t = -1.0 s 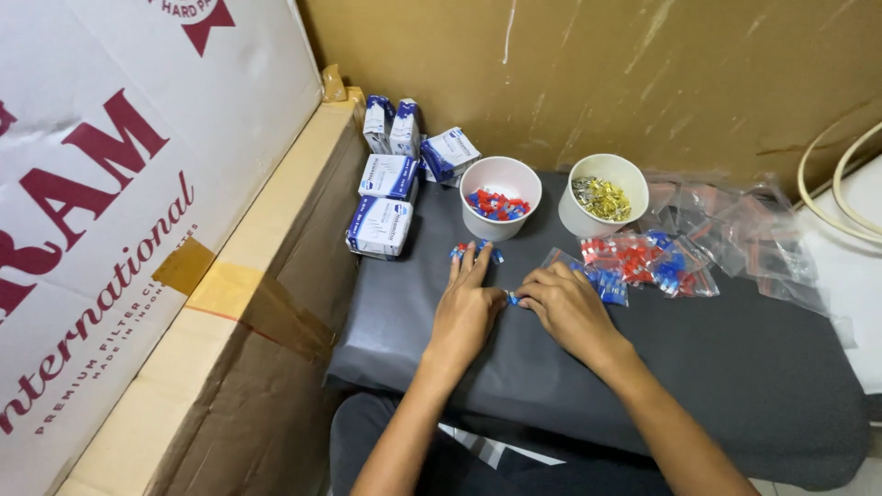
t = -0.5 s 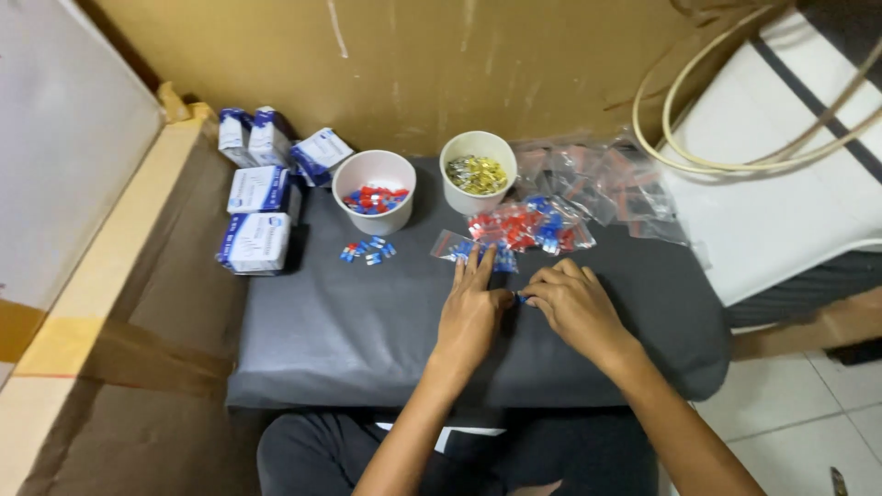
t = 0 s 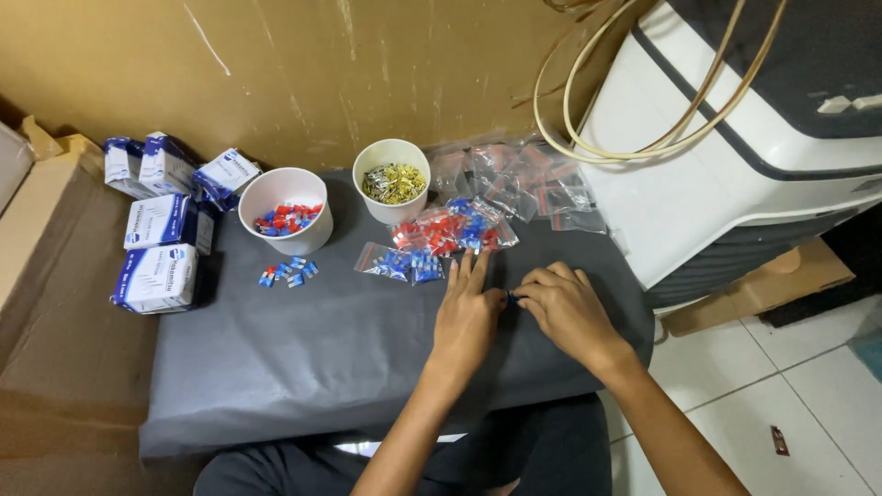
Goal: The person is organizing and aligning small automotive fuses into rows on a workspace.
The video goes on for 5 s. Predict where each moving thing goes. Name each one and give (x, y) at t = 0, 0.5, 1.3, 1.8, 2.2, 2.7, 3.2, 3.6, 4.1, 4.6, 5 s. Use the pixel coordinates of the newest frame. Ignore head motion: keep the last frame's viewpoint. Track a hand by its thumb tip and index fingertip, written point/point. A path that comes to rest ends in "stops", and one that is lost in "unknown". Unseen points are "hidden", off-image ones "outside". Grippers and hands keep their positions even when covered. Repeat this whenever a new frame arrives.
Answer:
second bunch of blue blade fuses: (294, 276) (294, 276) (294, 276) (291, 285) (297, 295) (306, 309) (324, 311) (371, 313) (471, 304) (500, 296) (503, 296)
left hand: (504, 306)/(504, 295) (477, 298)/(470, 275) (295, 301)/(281, 277) (284, 306)/(282, 294) (295, 314)/(294, 301) (301, 322)/(301, 310) (316, 323)/(316, 316) (366, 324)/(367, 313) (466, 313)/(464, 300) (492, 308)/(493, 289) (415, 306)/(409, 285)
right hand: (523, 302)/(519, 300) (496, 291)/(493, 257) (320, 286)/(314, 272) (316, 285)/(312, 277) (319, 287)/(315, 282) (323, 305)/(318, 300) (346, 312)/(344, 306) (388, 317)/(388, 308) (482, 312)/(482, 302) (513, 305)/(511, 296) (453, 302)/(448, 283)

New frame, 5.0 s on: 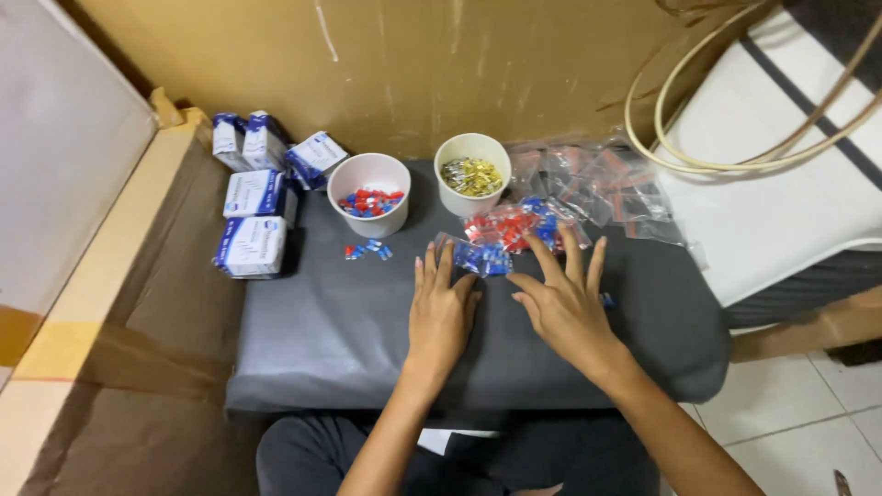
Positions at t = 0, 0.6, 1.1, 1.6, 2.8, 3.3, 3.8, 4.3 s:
third bunch of blue blade fuses: (372, 249) (371, 246) (381, 263) (374, 291) (473, 307) (544, 301) (551, 299) (564, 302)
left hand: (479, 298)/(475, 277) (355, 272)/(357, 255) (363, 262)/(363, 245) (374, 299)/(363, 280) (468, 315)/(464, 304) (535, 310)/(531, 296) (536, 309)/(535, 291) (430, 297)/(422, 280)
right hand: (519, 298)/(514, 279) (413, 274)/(387, 259) (398, 278)/(394, 266) (399, 295)/(394, 286) (492, 312)/(487, 304) (558, 313)/(555, 305) (566, 312)/(561, 298) (469, 300)/(461, 282)

